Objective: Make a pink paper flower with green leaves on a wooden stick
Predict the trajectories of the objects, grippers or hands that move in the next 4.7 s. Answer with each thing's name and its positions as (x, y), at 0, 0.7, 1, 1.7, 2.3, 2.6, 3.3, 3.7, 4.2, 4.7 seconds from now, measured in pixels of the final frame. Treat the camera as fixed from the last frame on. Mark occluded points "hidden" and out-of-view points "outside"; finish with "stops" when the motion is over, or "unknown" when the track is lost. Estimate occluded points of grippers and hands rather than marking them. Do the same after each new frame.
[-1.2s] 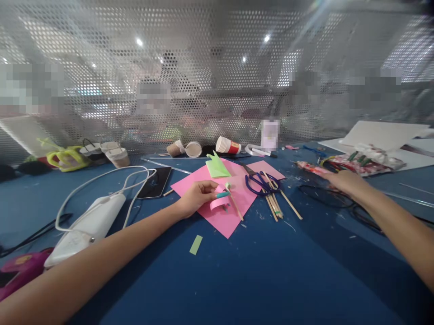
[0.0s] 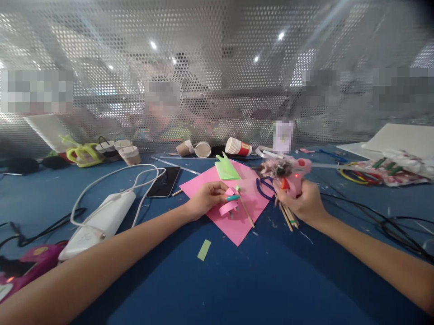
pink hot glue gun: (286, 170) (275, 177) stops

